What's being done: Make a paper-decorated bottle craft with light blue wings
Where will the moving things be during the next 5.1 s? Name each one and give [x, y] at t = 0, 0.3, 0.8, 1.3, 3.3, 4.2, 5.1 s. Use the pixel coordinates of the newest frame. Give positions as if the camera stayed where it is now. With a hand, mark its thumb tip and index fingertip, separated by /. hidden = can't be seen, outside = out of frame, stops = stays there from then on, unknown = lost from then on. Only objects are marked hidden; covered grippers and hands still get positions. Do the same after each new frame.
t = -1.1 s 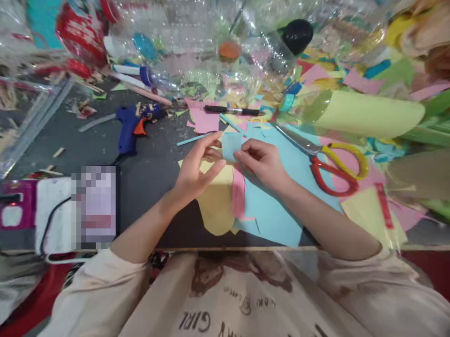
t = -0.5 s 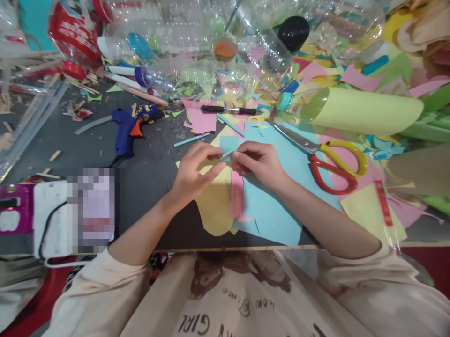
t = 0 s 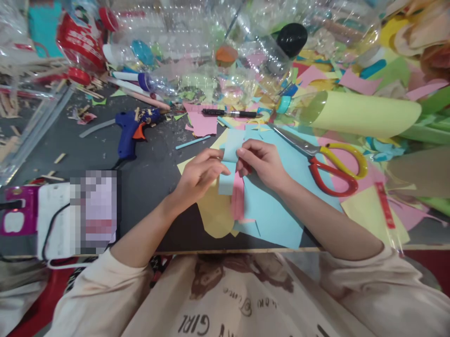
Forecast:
light blue paper strip: [230, 161] [229, 164] [242, 151] [230, 173] [223, 177] [227, 185] [226, 192]
scissors with red and yellow handles: [319, 156] [319, 156] [319, 156] [319, 156] hidden [282, 175] [287, 180]
left hand: [224, 167]/[230, 175] [231, 171]/[232, 161] [241, 186]/[233, 192] [233, 178]/[238, 163] [222, 171]/[232, 154] [231, 178]/[238, 160] [231, 177]/[238, 160]
right hand: [236, 150]/[240, 161] [236, 149]/[242, 161] [253, 133]/[256, 145] [237, 151]/[244, 160] unknown

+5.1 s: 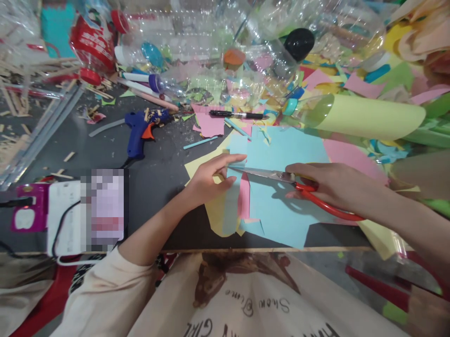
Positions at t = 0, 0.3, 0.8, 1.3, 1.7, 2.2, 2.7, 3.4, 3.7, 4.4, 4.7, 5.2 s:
light blue paper strip: [233, 192] [229, 185] [229, 181] [220, 178] [232, 148] [238, 160] [241, 161] [243, 160] [242, 161] [240, 167] stops
small light blue paper piece: [238, 143] [238, 143] [238, 143] [238, 143] [238, 143] [238, 143] [238, 143] [238, 143] [218, 129] [225, 151] [222, 158] [222, 158]
scissors with red and yellow handles: [294, 180] [316, 166] [321, 170] [327, 164] stops
left hand: [238, 177]/[245, 160] [227, 167]/[234, 147] [227, 161]/[227, 142] [229, 160]/[227, 141] [227, 157]/[226, 139] [231, 167]/[233, 144] [234, 169]/[234, 145] [235, 173]/[235, 143] [234, 172]/[232, 138] [223, 162]/[224, 161] [235, 179]/[236, 178] [246, 189]/[246, 183]
right hand: [288, 191]/[284, 181] [315, 175]/[309, 165] [298, 168]/[290, 158] [228, 183]/[228, 183] [233, 168]/[239, 168] [243, 159]/[249, 151] [248, 150]/[248, 157] [250, 149]/[252, 156] [258, 142]/[253, 156] [247, 156]/[249, 163] [245, 153]/[248, 162] [244, 154]/[245, 161]

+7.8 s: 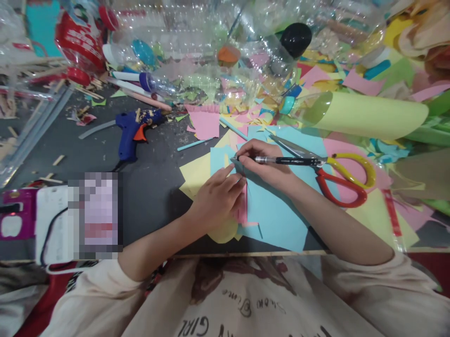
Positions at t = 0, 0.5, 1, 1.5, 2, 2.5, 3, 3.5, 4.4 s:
black pen: [278, 160] [274, 164] [273, 164] [272, 164] [275, 165] [279, 162] [282, 160] [263, 175] [273, 162]
right hand: [237, 158]/[239, 160] [236, 162]/[237, 168] [235, 162]/[238, 168] [234, 162]/[237, 167] [238, 159]/[240, 166] [241, 157]/[244, 164] [244, 154]/[249, 162] [231, 168]/[220, 164] [238, 151]/[233, 150]

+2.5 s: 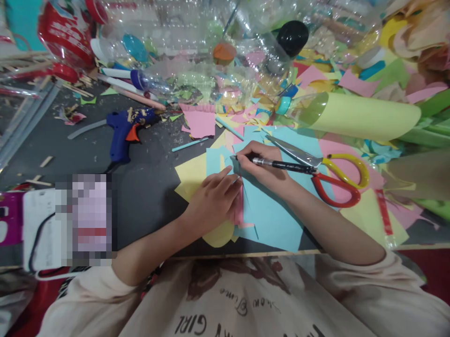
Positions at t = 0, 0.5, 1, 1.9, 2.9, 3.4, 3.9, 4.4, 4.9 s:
light blue paper strip: [234, 166] [232, 164] [229, 168] [227, 162] [223, 163] stops
black pen: [275, 164] [278, 161] [259, 177] [269, 164] [267, 165] [285, 155] [268, 164] [267, 164] [271, 162]
left hand: [238, 192]/[240, 184] [238, 192]/[241, 184] [239, 193]/[238, 187] [233, 190]/[238, 182] [223, 198]/[231, 183] stops
right hand: [237, 158]/[240, 165] [240, 156]/[245, 163] [227, 169]/[216, 165] [234, 153]/[229, 151] [232, 157]/[224, 154] [250, 140]/[242, 140] [232, 161]/[233, 167] [234, 161]/[236, 168] [236, 159]/[239, 167]

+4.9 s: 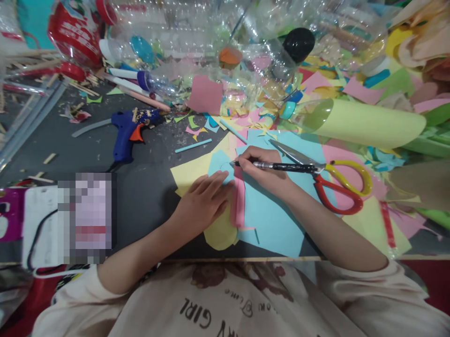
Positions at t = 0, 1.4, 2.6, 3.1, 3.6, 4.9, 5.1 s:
black pen: [275, 167] [280, 162] [258, 174] [263, 174] [259, 178] [246, 178] [248, 180]
left hand: [225, 199]/[233, 185] [225, 198]/[232, 188] [226, 198]/[234, 183] [214, 186]/[220, 179] [229, 203]/[238, 189] [213, 183]/[217, 171] [212, 183]/[217, 172]
right hand: [240, 161]/[242, 170] [242, 162]/[249, 171] [232, 164]/[224, 159] [238, 163]/[228, 158] [233, 163]/[228, 160] [224, 173]/[218, 162] [225, 175]/[219, 164]

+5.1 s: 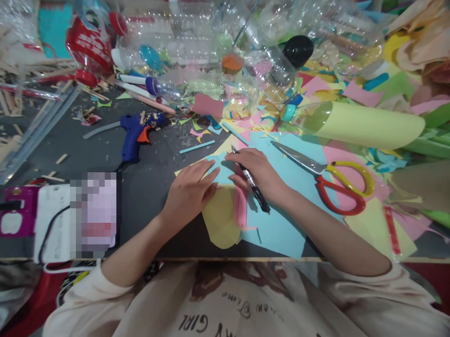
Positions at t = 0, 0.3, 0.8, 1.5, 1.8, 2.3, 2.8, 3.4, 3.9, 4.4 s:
black pen: [250, 180] [250, 183] [250, 181] [251, 190] [251, 190] [249, 189] stops
left hand: [215, 183]/[220, 173] [214, 183]/[220, 177] [215, 185]/[221, 179] [215, 186]/[221, 176] [215, 186]/[221, 174] [216, 187]/[219, 182] [219, 194]/[220, 187] [218, 195]/[222, 186] [218, 195]/[223, 184] [217, 190]/[222, 181]
right hand: [228, 175]/[222, 164] [227, 179]/[220, 167] [228, 176]/[221, 166] [229, 179]/[217, 175] [230, 177]/[215, 176] [231, 177]/[215, 175] [231, 176]/[217, 172] stops

